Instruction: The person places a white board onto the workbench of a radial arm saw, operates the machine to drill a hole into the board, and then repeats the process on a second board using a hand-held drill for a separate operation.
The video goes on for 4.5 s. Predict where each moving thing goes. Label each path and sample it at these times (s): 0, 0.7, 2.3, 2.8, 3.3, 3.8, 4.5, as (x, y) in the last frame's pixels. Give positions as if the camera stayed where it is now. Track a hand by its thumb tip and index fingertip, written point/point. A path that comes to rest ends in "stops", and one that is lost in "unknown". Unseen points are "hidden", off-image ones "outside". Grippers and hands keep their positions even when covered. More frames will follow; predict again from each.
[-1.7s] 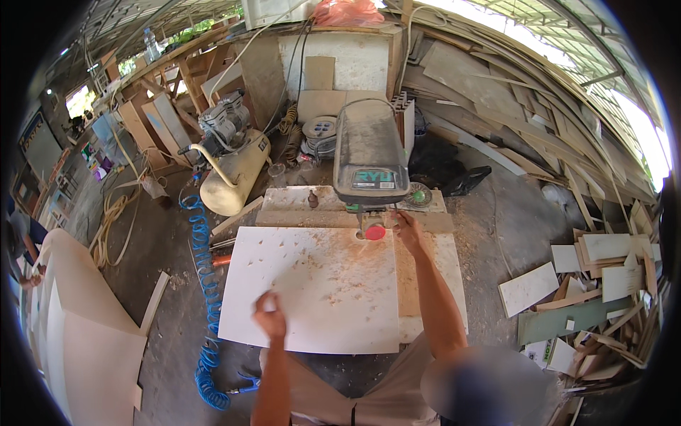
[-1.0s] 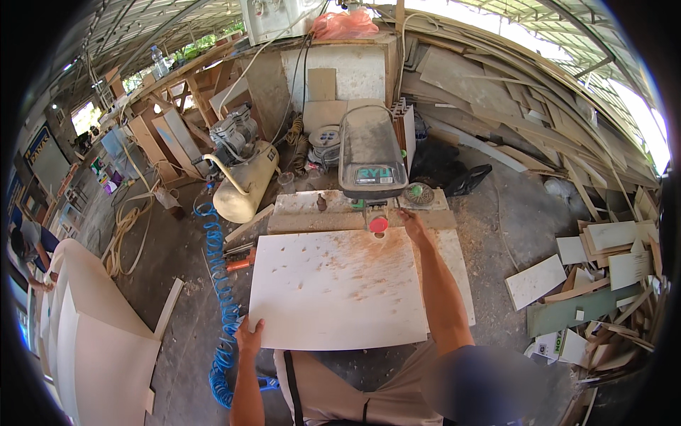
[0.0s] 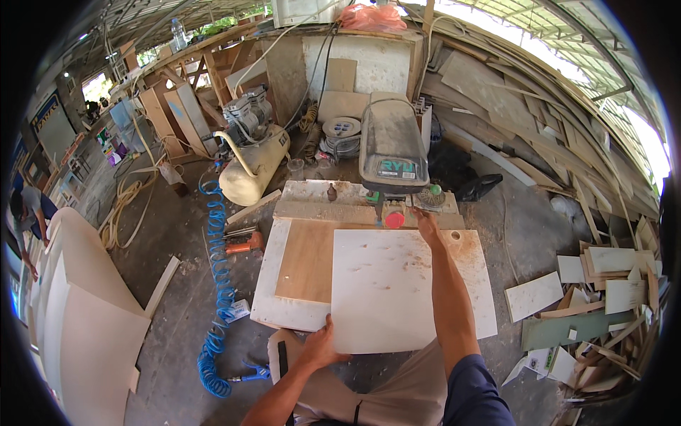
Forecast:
white laminated board: (413, 291) (420, 285) (410, 279) (411, 278) stops
drill press feed handle with green knobs: (421, 201) (439, 207) (442, 207) (444, 205) (435, 210) (443, 193) (435, 207)
left hand: (352, 356)/(332, 315) (363, 354)/(342, 308) (369, 347)/(346, 298) (374, 326)/(348, 292) (374, 283)/(353, 262) (376, 285)/(354, 262) (383, 284)/(356, 258)
right hand: (417, 209)/(414, 206) (425, 215)/(423, 211) (428, 214)/(426, 210) (428, 215)/(425, 211) (423, 212)/(421, 210) (446, 151)/(428, 150) (448, 152)/(441, 152)

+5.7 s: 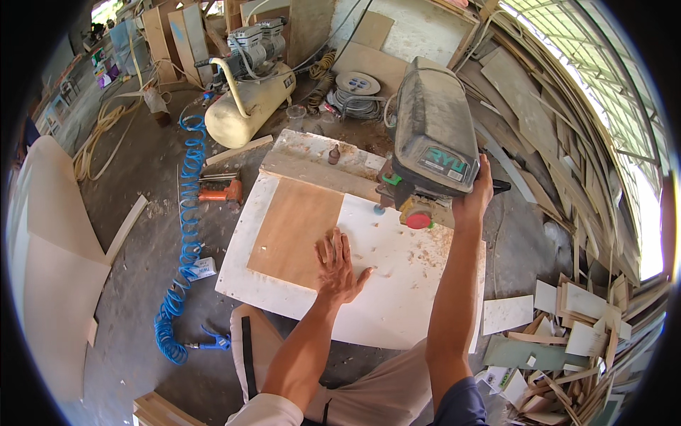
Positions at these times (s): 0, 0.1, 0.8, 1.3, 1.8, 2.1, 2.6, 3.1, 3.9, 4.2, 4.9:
right hand: (484, 157)/(473, 156) (484, 157)/(474, 156) (482, 160)/(471, 154) (481, 161)/(471, 154) (483, 160)/(473, 160) (483, 161)/(472, 160) (482, 162)/(472, 161) (481, 165)/(472, 159) (482, 167)/(473, 161) (482, 167)/(473, 161) (481, 167)/(464, 170)

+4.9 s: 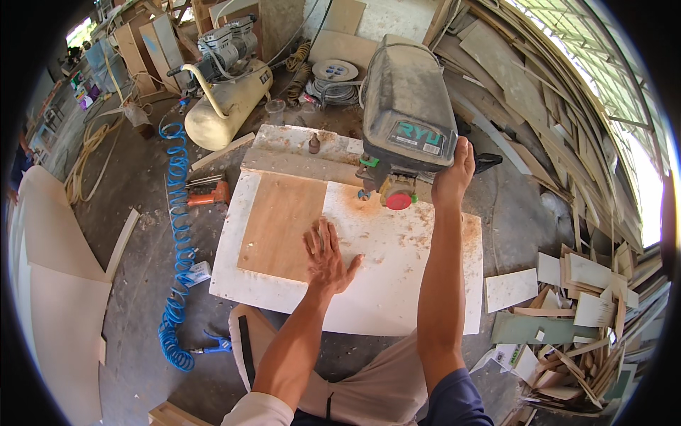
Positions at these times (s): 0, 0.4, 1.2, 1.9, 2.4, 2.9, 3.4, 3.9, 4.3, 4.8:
right hand: (467, 139)/(449, 144) (465, 106)/(448, 115) (443, 106)/(432, 114) (465, 141)/(453, 140) (464, 143)/(454, 148) (463, 145)/(453, 152) (464, 148)/(454, 155) (465, 149)/(453, 156) (464, 152)/(453, 156) (460, 158)/(450, 160)

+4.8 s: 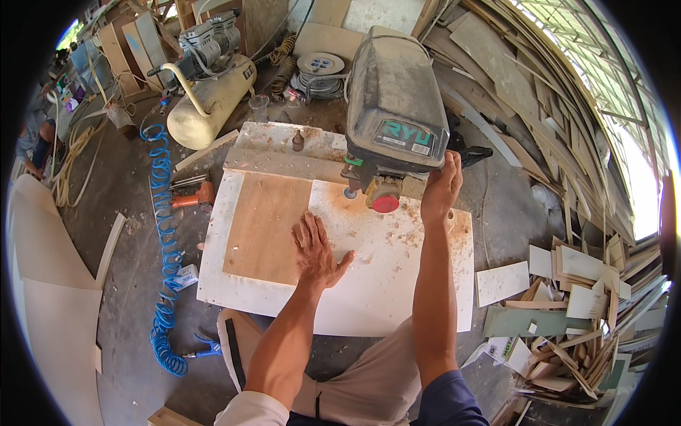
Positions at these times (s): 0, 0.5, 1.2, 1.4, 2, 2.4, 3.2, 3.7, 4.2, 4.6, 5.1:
drill press feed handle with green knobs: (421, 180) (420, 180) (418, 178) (419, 178) (422, 179) (423, 179) (421, 178) (423, 180) (421, 181) (419, 180) (409, 191)
right hand: (449, 155)/(439, 157) (449, 161)/(439, 159) (446, 171)/(435, 173) (447, 173)/(434, 174) (445, 177)/(432, 178) (444, 181)/(432, 179) (438, 188)/(426, 183) (434, 190)/(423, 187) (431, 193)/(420, 189) (432, 192)/(420, 190) (453, 109)/(439, 122)

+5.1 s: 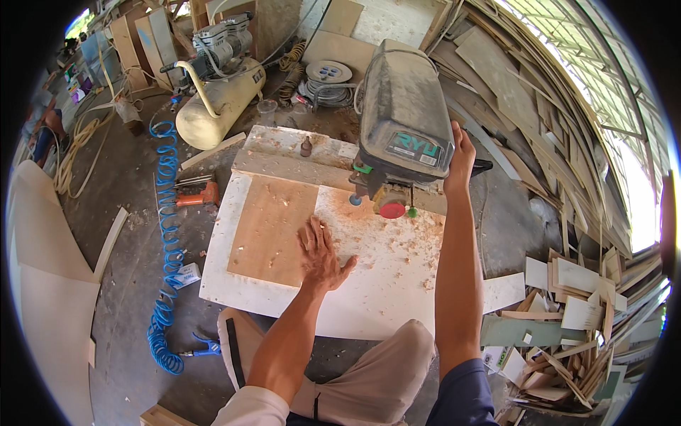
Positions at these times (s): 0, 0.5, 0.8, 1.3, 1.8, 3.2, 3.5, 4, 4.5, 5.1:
blue air blow gun: (209, 347) (209, 347) (209, 347) (209, 347) (209, 347) (209, 347) (209, 347) (209, 347) (209, 347) (169, 323)
drill press feed handle with green knobs: (412, 199) (423, 191) (423, 191) (421, 191) (421, 191) (432, 183) (418, 194) (424, 179) (439, 177) (409, 173)
right hand: (456, 123)/(442, 135) (431, 194)/(426, 187) (430, 198)/(426, 191) (428, 199)/(425, 190) (427, 199)/(425, 190) (432, 122)/(424, 121) (420, 155)/(415, 153) (418, 187)/(412, 181) (417, 185)/(416, 176) (398, 185)/(397, 180)

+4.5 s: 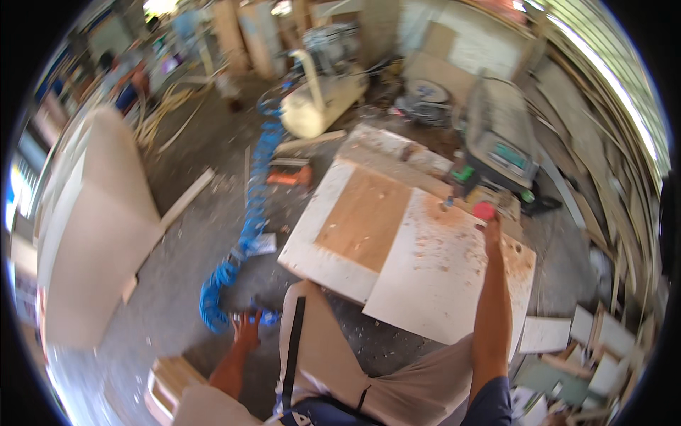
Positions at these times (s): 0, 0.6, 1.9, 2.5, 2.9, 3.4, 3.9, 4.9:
blue air blow gun: (262, 316) (227, 282) (350, 246) (422, 246) (444, 265) (473, 252) (437, 279) (348, 222)
drill press feed handle with green knobs: (509, 207) (485, 196) (480, 177) (476, 172) (473, 169) (466, 164) (471, 166) (487, 188)
left hand: (260, 344)/(258, 310) (227, 292)/(225, 284) (343, 260)/(323, 254) (419, 262)/(396, 266) (448, 275)/(429, 279) (454, 278)/(445, 268) (437, 292)/(419, 291) (347, 233)/(328, 241)
right hand: (489, 210)/(488, 203) (475, 205)/(473, 201) (472, 197)/(467, 196) (469, 192)/(465, 193) (470, 191)/(461, 190) (459, 188)/(453, 188) (465, 192)/(459, 187) (481, 200)/(473, 196)

